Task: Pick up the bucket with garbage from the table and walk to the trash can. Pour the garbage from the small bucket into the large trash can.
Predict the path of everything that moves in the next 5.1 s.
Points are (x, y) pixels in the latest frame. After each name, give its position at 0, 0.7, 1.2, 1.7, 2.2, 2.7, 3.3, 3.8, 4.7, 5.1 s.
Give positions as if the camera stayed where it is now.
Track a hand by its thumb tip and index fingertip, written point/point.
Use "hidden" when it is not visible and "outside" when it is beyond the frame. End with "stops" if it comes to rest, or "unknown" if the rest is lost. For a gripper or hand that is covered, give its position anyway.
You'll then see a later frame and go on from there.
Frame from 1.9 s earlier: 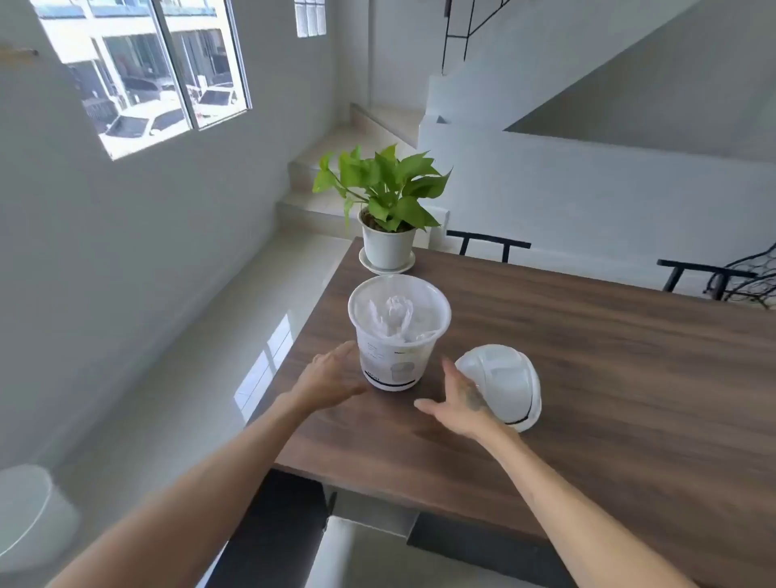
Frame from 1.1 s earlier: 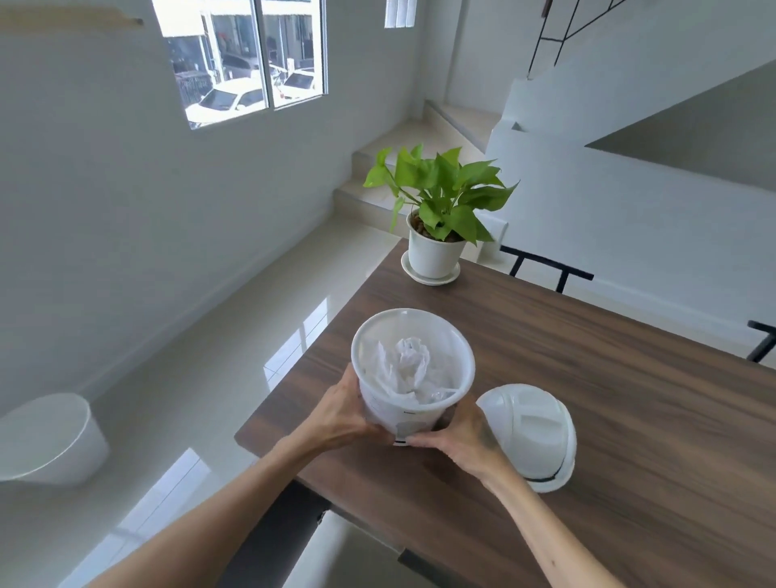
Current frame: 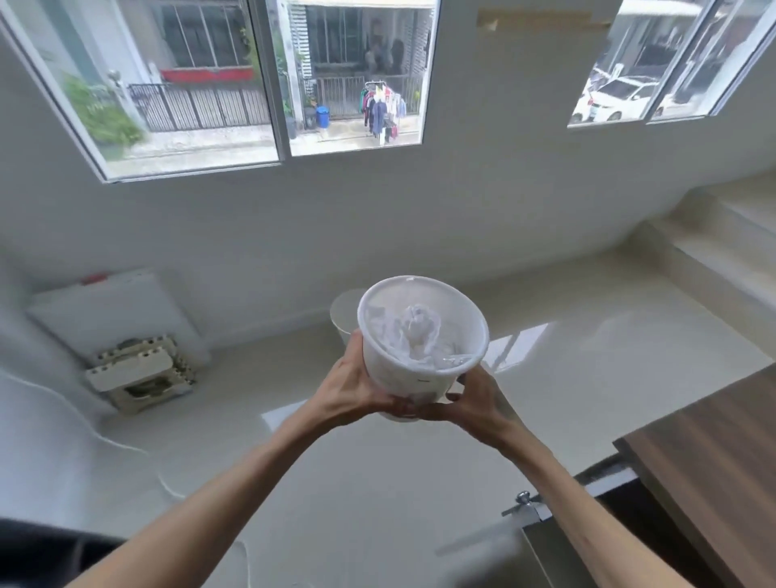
small white bucket: (418, 348) (371, 264) (366, 247) (354, 256) (359, 306) (361, 311) (358, 310) stops
crumpled white tissue garbage: (415, 333) (370, 251) (363, 234) (353, 246) (361, 291) (360, 289) (358, 292) (368, 291) hidden hidden
left hand: (415, 407)/(380, 323) (378, 296)/(346, 252) (374, 260)/(348, 244) (361, 269)/(343, 255) (366, 306)/(360, 306) (366, 308)/(363, 311) (362, 308)/(359, 312) (364, 304)/(360, 310) (354, 297)/(361, 311) (349, 296)/(358, 314)
right hand: (413, 412)/(430, 351) (378, 309)/(380, 274) (382, 281)/(378, 259) (372, 282)/(373, 275) (371, 309)/(371, 312) (371, 313)/(372, 316) (380, 310)/(384, 314) (379, 310)/(380, 316) (379, 296)/(389, 302) (375, 290)/(381, 302)

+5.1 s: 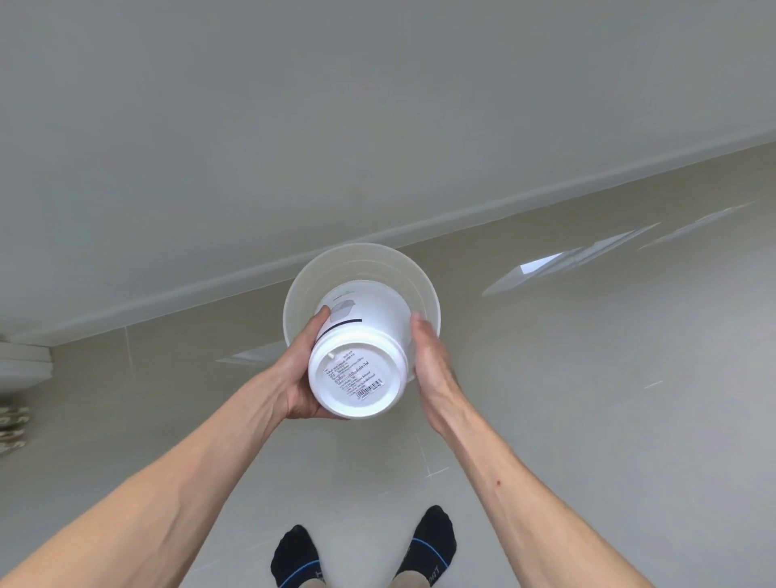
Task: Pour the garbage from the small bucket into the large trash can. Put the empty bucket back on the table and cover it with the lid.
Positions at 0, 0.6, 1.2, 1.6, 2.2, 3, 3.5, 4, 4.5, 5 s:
small white bucket: (361, 347) (366, 349) (374, 363) (389, 364) hidden hidden hidden hidden hidden hidden
left hand: (329, 307)/(358, 358) (362, 322)/(342, 324) (368, 437)/(350, 356) (379, 444)/(351, 355) unknown
right hand: (413, 304)/(423, 314) (385, 335)/(389, 334) (378, 435)/(395, 367) (391, 442)/(411, 361) unknown

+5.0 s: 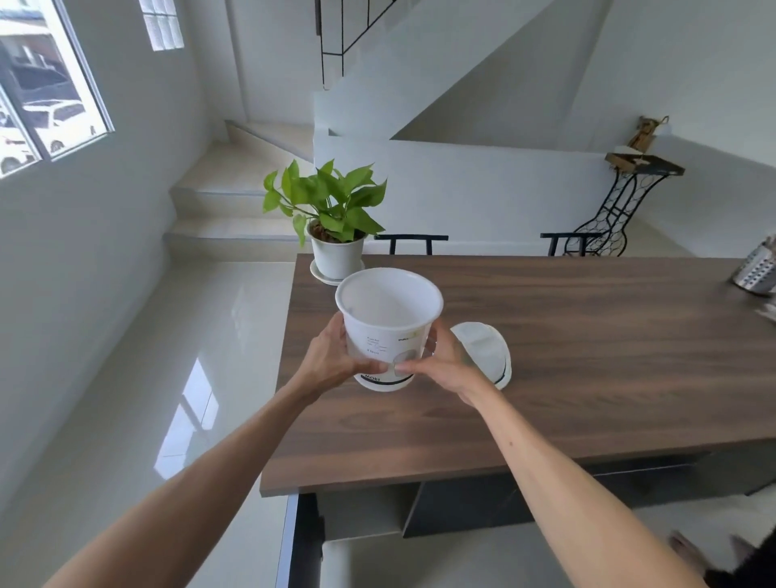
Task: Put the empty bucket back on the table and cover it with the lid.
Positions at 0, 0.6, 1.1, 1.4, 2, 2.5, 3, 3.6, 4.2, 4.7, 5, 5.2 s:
small white bucket: (388, 330) (394, 300) (395, 291) (396, 292) (406, 294) stops
white domed swing lid: (484, 353) (484, 353) (484, 353) (484, 353) (468, 361) (467, 350) (465, 267) (379, 278) (376, 288) stops
left hand: (386, 368)/(363, 316) (380, 348)/(351, 308) (383, 344)/(353, 304) (377, 353)/(354, 312) (470, 373)/(447, 340) (471, 346)/(442, 324) (447, 216)/(442, 223) (348, 215)/(354, 252) (351, 229)/(359, 260) (345, 257)/(363, 272) (347, 263)/(355, 276) (348, 260)/(362, 273)
right hand: (396, 373)/(415, 323) (392, 349)/(404, 305) (395, 345)/(410, 302) (407, 346)/(419, 304) (512, 355)/(502, 330) (516, 359)/(494, 339) (506, 251)/(510, 260) (416, 240)/(406, 262) (420, 251)/(401, 265) (421, 262)/(398, 280) (420, 263)/(399, 281) (422, 262)/(397, 275)

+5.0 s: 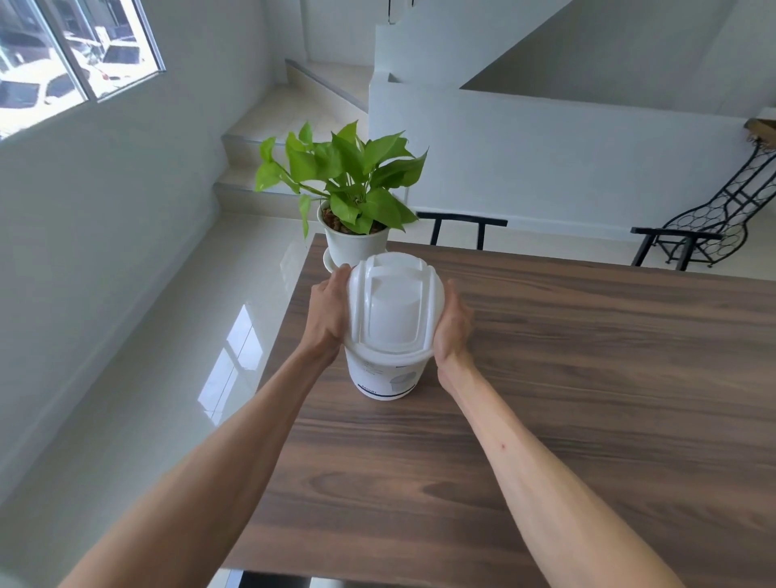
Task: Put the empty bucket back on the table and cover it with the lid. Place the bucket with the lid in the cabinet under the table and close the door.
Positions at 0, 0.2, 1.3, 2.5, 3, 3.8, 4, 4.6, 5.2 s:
small white bucket: (387, 371) (387, 371) (374, 542) outside outside (368, 568) (368, 548) (368, 530) (372, 493)
white domed swing lid: (393, 306) (393, 305) (389, 425) outside outside (371, 522) (370, 505) (371, 492) (375, 457)
left hand: (346, 274)/(351, 298) (347, 273)/(360, 296) (308, 420)/(340, 419) outside outside (344, 545)/(348, 535) (344, 527)/(348, 511) (344, 502)/(348, 506) (345, 473)/(350, 474)
right hand: (449, 284)/(417, 304) (451, 285)/(414, 296) (460, 439)/(426, 433) outside outside (393, 547)/(388, 533) (393, 533)/(389, 519) (390, 520)/(390, 508) (393, 490)/(390, 481)

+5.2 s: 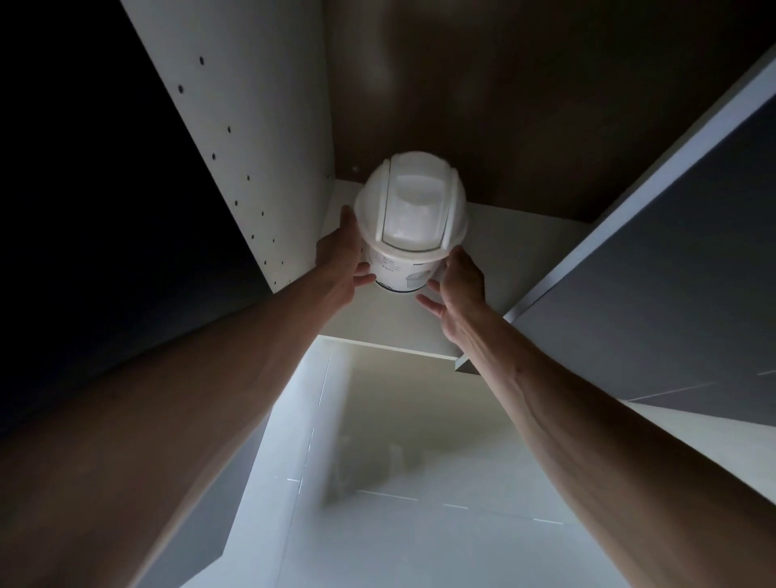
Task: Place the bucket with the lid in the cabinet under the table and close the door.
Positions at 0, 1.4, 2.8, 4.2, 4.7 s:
black cabinet door: (103, 230) (103, 230) (163, 162) (316, 240) (328, 244)

